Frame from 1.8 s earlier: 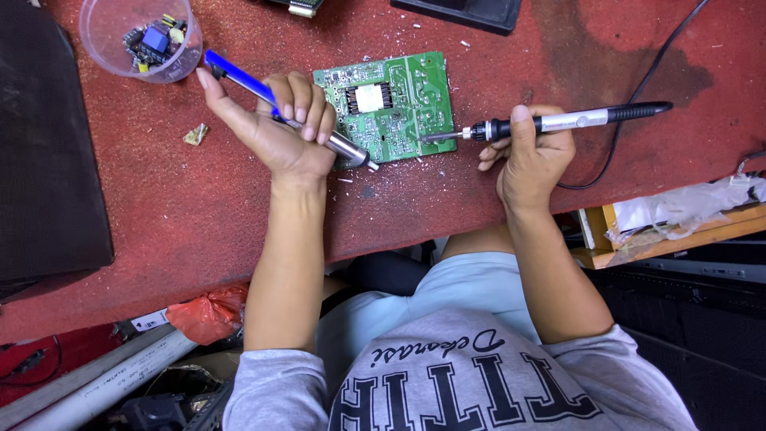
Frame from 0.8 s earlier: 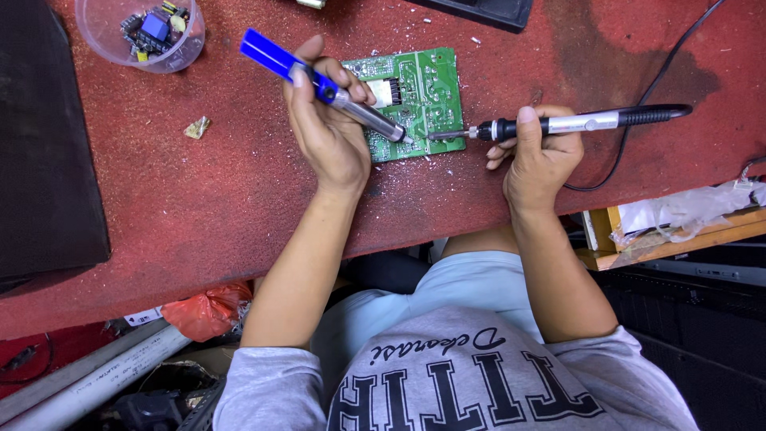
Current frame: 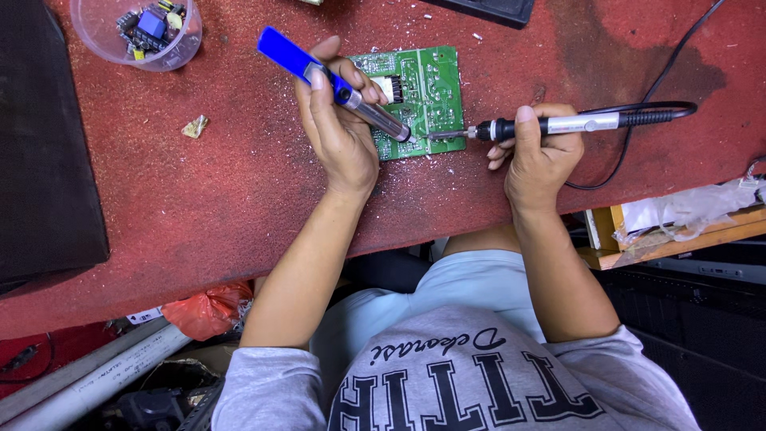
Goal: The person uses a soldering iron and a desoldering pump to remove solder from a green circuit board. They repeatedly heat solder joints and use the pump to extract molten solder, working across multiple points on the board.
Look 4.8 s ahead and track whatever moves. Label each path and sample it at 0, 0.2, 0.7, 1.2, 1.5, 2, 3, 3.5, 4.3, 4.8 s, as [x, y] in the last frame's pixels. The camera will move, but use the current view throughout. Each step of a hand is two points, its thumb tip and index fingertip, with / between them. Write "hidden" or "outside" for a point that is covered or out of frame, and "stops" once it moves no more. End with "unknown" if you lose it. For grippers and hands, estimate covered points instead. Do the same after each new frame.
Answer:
blue and silver desoldering pump: [340, 91] [344, 91] [344, 91] [345, 92] [346, 92] [355, 91] [360, 94] [364, 96] [405, 88] [305, 98]
black and white corded soldering iron: [548, 126] [547, 125] [548, 125] [545, 127] [546, 126] [557, 121] [551, 122] [549, 122] [574, 121] [565, 117]
left hand: [316, 76]/[334, 46] [319, 76]/[337, 48] [318, 76]/[339, 47] [320, 77]/[341, 48] [320, 78]/[341, 48] [336, 85]/[355, 51] [343, 87]/[357, 52] [350, 90]/[364, 56] [429, 97]/[408, 44] [202, 87]/[297, 93]
right hand: [526, 108]/[529, 117] [525, 108]/[528, 117] [525, 107]/[528, 117] [522, 109]/[528, 118] [524, 108]/[528, 117] [538, 104]/[537, 114] [527, 106]/[531, 115] [525, 106]/[528, 116] [567, 103]/[560, 112] [557, 99]/[550, 109]

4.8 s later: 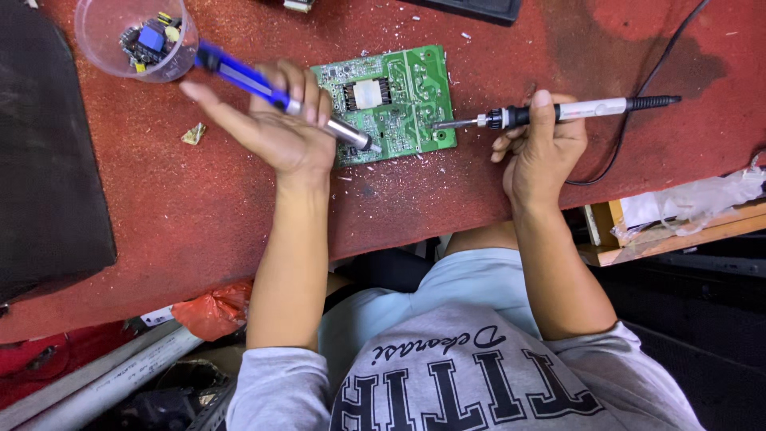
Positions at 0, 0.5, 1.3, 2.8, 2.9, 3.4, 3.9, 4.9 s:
blue and silver desoldering pump: [287, 103] [277, 111] [318, 96] [325, 98] [326, 98] stops
black and white corded soldering iron: [552, 113] [540, 113] [498, 205] stops
left hand: [187, 97]/[280, 99] [237, 83]/[227, 49] [300, 90]/[309, 56] [308, 91]/[317, 58] [309, 91]/[318, 58] [309, 91]/[318, 56] [311, 95]/[322, 61] [315, 94]/[326, 59]
right hand: [543, 95]/[537, 106] [526, 98]/[528, 107] [473, 191]/[479, 181] [472, 186]/[479, 177] [471, 187]/[480, 178] [471, 188]/[478, 180] stops

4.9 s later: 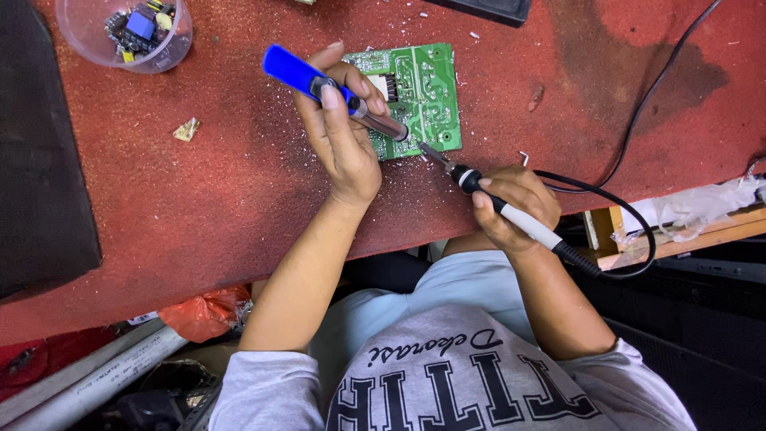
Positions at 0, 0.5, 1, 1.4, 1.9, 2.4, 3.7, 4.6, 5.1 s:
blue and silver desoldering pump: [343, 99] [344, 100] [345, 100] [347, 99] [346, 101] [347, 101] [353, 104] [342, 82] [301, 108]
black and white corded soldering iron: [504, 208] [504, 208] [505, 209] [504, 208] [503, 208] [503, 207] [504, 205] [572, 164] [560, 156]
left hand: [327, 92]/[339, 56] [330, 92]/[339, 56] [331, 94]/[340, 56] [335, 95]/[344, 57] [332, 94]/[341, 55] [334, 95]/[344, 57] [340, 101]/[352, 61] [348, 71]/[325, 30] [219, 63]/[294, 48]
right hand: [478, 191]/[483, 184] [478, 192]/[485, 185] [478, 193]/[486, 183] [478, 191]/[485, 182] [477, 192]/[483, 182] [478, 190]/[484, 182] [479, 188]/[486, 180] [569, 150]/[561, 151] [547, 139]/[543, 141]

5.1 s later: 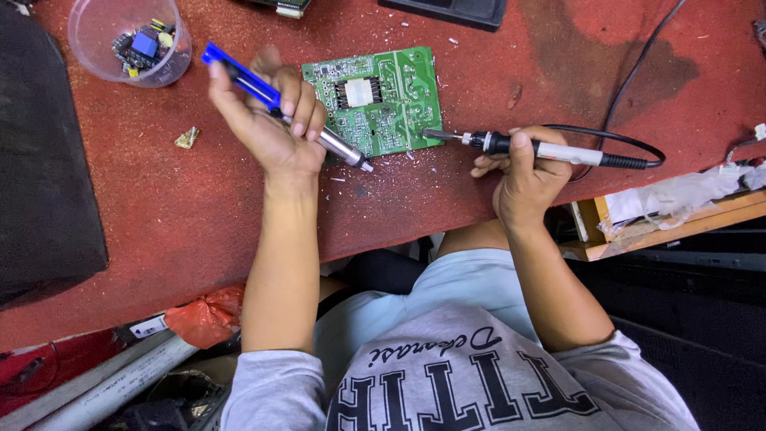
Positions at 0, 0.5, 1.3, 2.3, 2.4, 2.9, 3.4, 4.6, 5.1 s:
blue and silver desoldering pump: [288, 111] [282, 105] [291, 91] [302, 88] [307, 87] [315, 86] [308, 90] [307, 96] [309, 98]
black and white corded soldering iron: [535, 148] [530, 148] [515, 143] [507, 151] [506, 151] [506, 152] [512, 155] [427, 143] [424, 144]
left hand: [212, 72]/[279, 57] [240, 74]/[243, 39] [255, 70]/[270, 44] [275, 74]/[281, 44] [278, 73]/[285, 43] [288, 73]/[295, 42] [267, 71]/[282, 43] [254, 73]/[272, 43] [258, 72]/[277, 43]
right hand: [521, 133]/[519, 136] [517, 132]/[516, 135] [497, 132]/[500, 129] [490, 138]/[494, 137] [489, 139]/[493, 138] [488, 140]/[492, 139] [496, 142]/[502, 139] [393, 142]/[411, 122] [394, 145]/[406, 124]

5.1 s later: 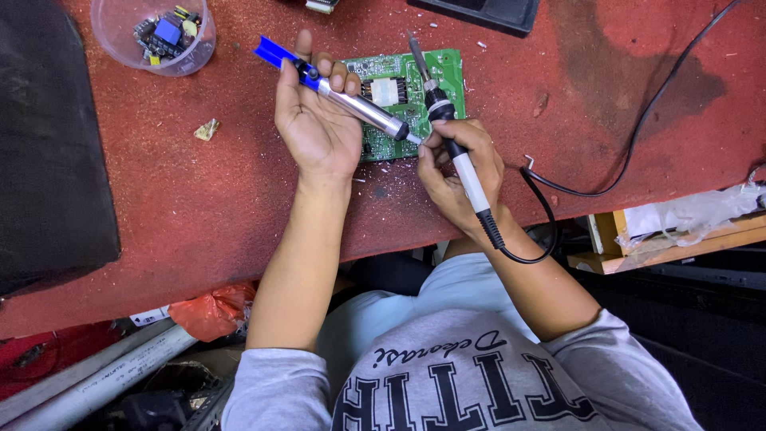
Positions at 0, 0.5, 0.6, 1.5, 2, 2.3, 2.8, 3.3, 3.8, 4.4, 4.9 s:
blue and silver desoldering pump: [336, 93] [333, 95] [331, 98] [310, 68] [322, 63] [306, 65] [337, 73] [343, 74] [347, 74] stops
black and white corded soldering iron: [456, 148] [472, 164] [477, 161] [556, 135] [544, 115] [545, 112] [550, 128] [544, 128] [545, 130] stops
left hand: [287, 65]/[307, 36] [282, 65]/[303, 40] [282, 66]/[305, 40] [274, 42]/[265, 6] [292, 38]/[284, 3] [271, 42]/[266, 3] [306, 53]/[315, 20] [315, 53]/[323, 21] [319, 56]/[328, 25] [326, 56]/[334, 25] [327, 57]/[337, 25]
right hand: [424, 147]/[440, 127] [436, 159]/[456, 145] [450, 157]/[464, 146] [534, 125]/[530, 125] [519, 112]/[512, 104] [519, 104]/[513, 104] [533, 116]/[532, 118] [525, 115]/[525, 117] [523, 118]/[522, 120] stops

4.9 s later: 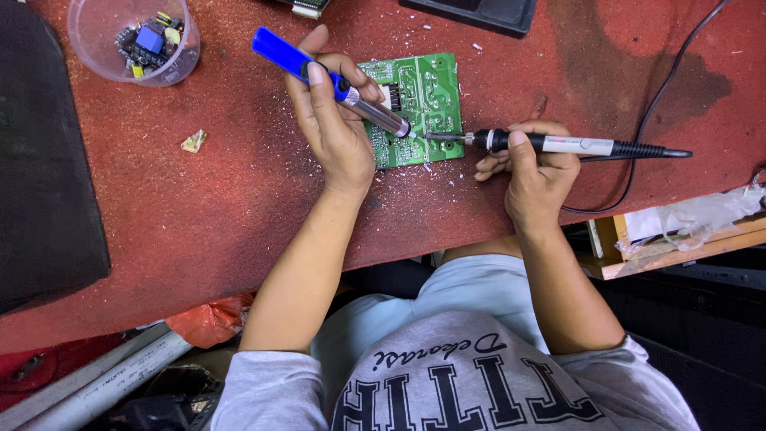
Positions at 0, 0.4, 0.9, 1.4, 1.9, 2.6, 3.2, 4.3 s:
blue and silver desoldering pump: [339, 87] [340, 88] [339, 87] [344, 89] [338, 89] [342, 91] [372, 91] [311, 99]
black and white corded soldering iron: [542, 144] [543, 146] [543, 147] [534, 162] [526, 179] [524, 179] [568, 162] [545, 149]
left hand: [313, 70]/[323, 36] [315, 71]/[323, 37] [315, 72]/[323, 36] [320, 73]/[328, 39] [313, 75]/[321, 39] [319, 77]/[327, 42] [396, 88]/[362, 36] [281, 57]/[267, 16]
right hand: [516, 130]/[518, 130] [515, 133]/[518, 133] [516, 135]/[518, 134] [503, 149]/[508, 147] [493, 164]/[502, 158] [492, 165]/[501, 158] [546, 148]/[553, 147] [515, 136]/[520, 134]

